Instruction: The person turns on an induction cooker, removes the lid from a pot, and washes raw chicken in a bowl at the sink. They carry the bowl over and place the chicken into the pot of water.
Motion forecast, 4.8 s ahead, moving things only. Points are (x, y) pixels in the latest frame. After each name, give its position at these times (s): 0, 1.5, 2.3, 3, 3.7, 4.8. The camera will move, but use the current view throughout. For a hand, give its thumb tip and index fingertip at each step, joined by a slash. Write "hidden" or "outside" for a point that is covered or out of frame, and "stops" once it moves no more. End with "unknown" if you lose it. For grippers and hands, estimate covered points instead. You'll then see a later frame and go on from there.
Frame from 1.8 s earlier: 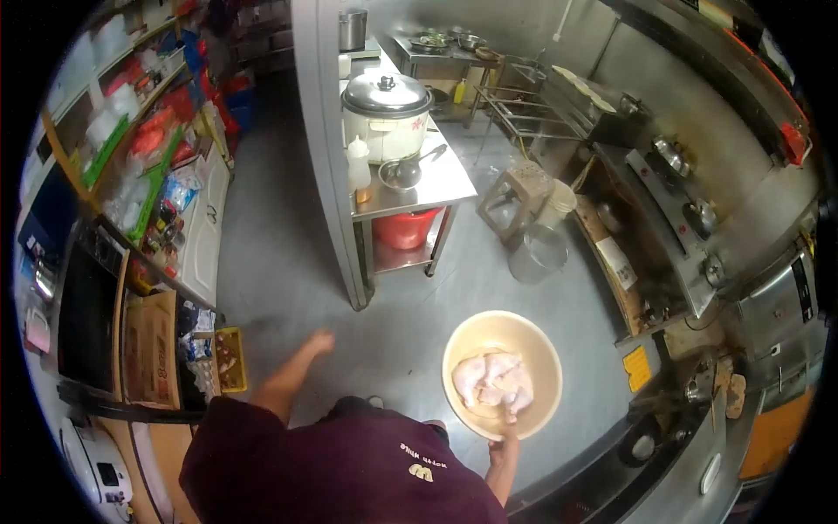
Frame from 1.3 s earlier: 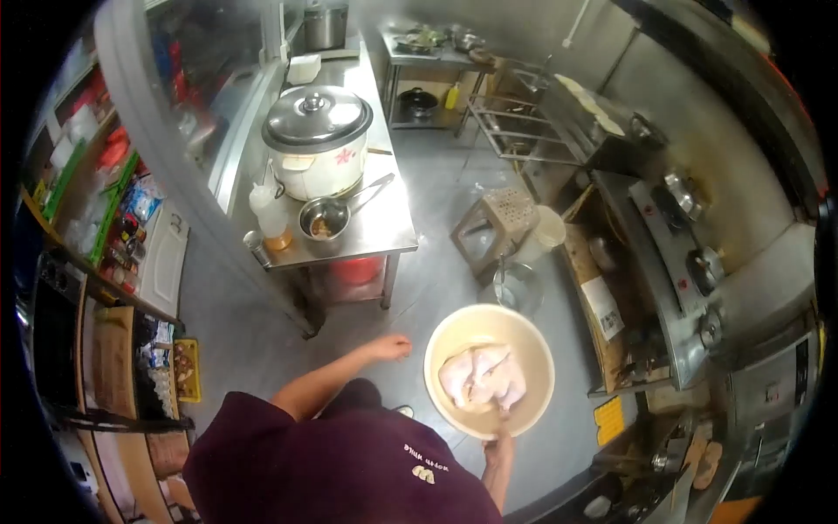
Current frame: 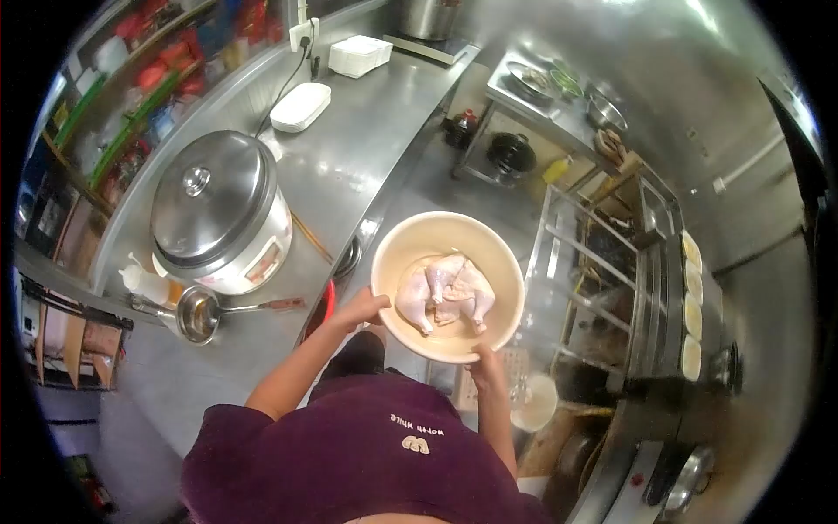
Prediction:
beige plastic bowl: (448, 286) (434, 77) (422, 73) stops
raw chicken leg: (473, 292) (473, 292) (473, 292) (430, 65) (431, 47) outside
left hand: (392, 301)/(395, 298) (422, 80)/(417, 85) (412, 75)/(404, 82) (394, 78)/(388, 83) (393, 70)/(388, 73) (416, 55)/(415, 55)
right hand: (475, 345)/(475, 334) (465, 78)/(462, 81) (460, 63)/(461, 64) (439, 69)/(440, 68) (440, 43)/(439, 43) outside

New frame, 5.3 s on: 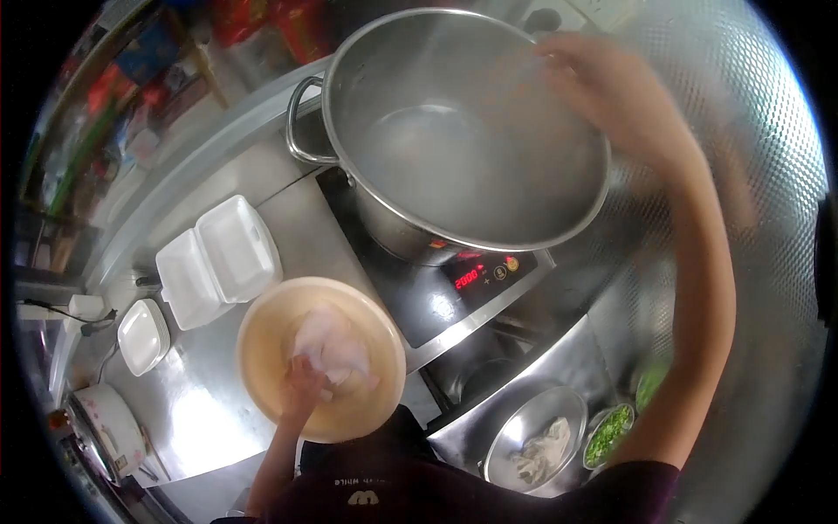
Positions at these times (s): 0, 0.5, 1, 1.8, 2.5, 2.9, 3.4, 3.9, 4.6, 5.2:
raw chicken leg: hidden (316, 358) (314, 346) (301, 409) (282, 484) (533, 233) (454, 166) hidden hidden hidden
raw chicken leg: hidden hidden hidden hidden (342, 354) (342, 354) (342, 354) (342, 354) (334, 353) (321, 375)
left hand: (321, 376)/(308, 363) (324, 371)/(322, 368) (330, 370)/(336, 371) (249, 401)/(255, 395) (257, 396)/(260, 386) (255, 391)/(259, 383) (256, 385)/(261, 381) (268, 375)/(272, 371) (288, 380)/(281, 377) (263, 391)/(261, 385)
right hand: (560, 73)/(548, 47) (365, 383)/(361, 370) (314, 358)/(321, 369) (336, 403)/(348, 403) (347, 492)/(361, 481) (799, 232)/(734, 232) (464, 145)/(473, 138) (563, 73)/(537, 58) (352, 379)/(360, 379) (333, 385)/(332, 378)

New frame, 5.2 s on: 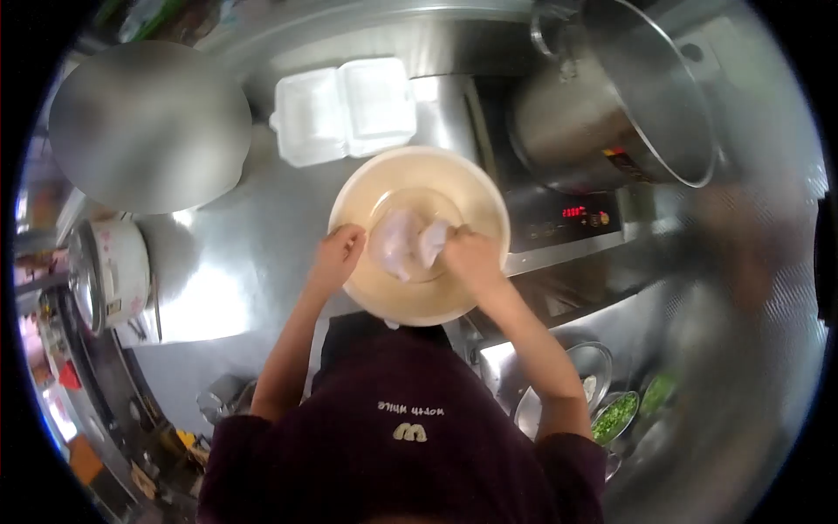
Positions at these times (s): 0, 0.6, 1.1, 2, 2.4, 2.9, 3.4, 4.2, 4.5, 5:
raw chicken leg: (427, 244) (480, 237) (700, 76) (602, 92) (602, 92) hidden hidden hidden hidden hidden
raw chicken leg: (390, 246) (390, 246) (400, 242) (399, 244) (400, 244) (391, 241) (410, 232) (610, 205) (720, 96) (631, 117)
left hand: (362, 239)/(361, 233) (390, 234)/(390, 230) (408, 226)/(406, 224) (409, 225)/(409, 217) (403, 224)/(403, 214) (359, 228)/(362, 220) (359, 225)/(363, 216) (370, 218)/(372, 213) (376, 219)/(377, 214) (369, 217)/(372, 209)
right hand: (452, 250)/(453, 242) (527, 244)/(529, 231) (742, 80)/(741, 82) (723, 87)/(719, 74) (463, 247)/(466, 243) (398, 276)/(402, 266) (430, 239)/(430, 240) (703, 194)/(688, 198) (769, 115)/(762, 135) (648, 98)/(654, 105)

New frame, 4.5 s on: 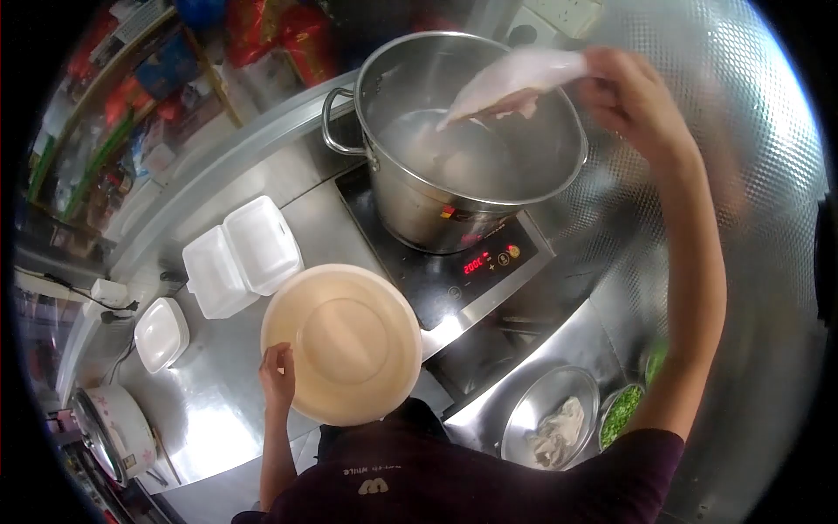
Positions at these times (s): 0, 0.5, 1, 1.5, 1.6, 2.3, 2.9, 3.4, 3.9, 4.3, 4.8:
beige plastic bowl: (342, 345) (342, 345) (341, 345) (304, 351) (254, 384) outside outside outside hidden hidden hidden
raw chicken leg: (513, 84) (477, 151) hidden hidden hidden hidden hidden hidden hidden hidden hidden
left hand: (288, 353)/(287, 348) (282, 353)/(281, 345) (287, 376)/(282, 369) (251, 410)/(254, 402) (230, 450)/(229, 436) outside outside outside unknown
right hand: (587, 53)/(593, 88) (476, 125)/(489, 126) (606, 268)/(598, 263) (477, 330)/(472, 324) (370, 360)/(372, 355) (161, 514)/(165, 513) outside outside (130, 519)/(132, 516) unknown

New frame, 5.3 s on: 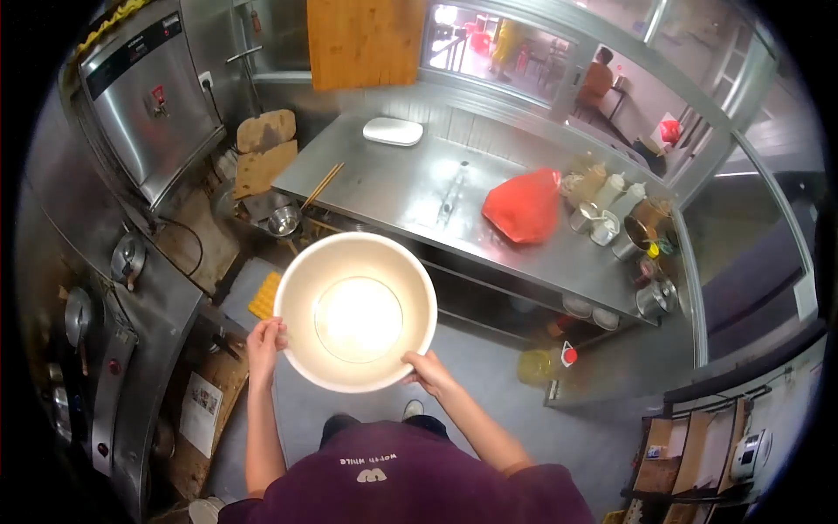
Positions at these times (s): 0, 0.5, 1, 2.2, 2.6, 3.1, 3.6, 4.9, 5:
beige plastic bowl: (355, 312) (284, 236) (220, 181) (191, 162) (199, 164) (202, 169) stops
left hand: (274, 323)/(280, 320) (209, 216)/(214, 216) (175, 94)/(173, 90) (163, 93)/(161, 94) (166, 101)/(163, 100) (164, 103)/(161, 99) stops
right hand: (403, 357)/(399, 351) (324, 260)/(324, 261) (251, 186)/(253, 189) (216, 159)/(218, 165) (221, 160)/(223, 166) (223, 164)/(224, 169) stops

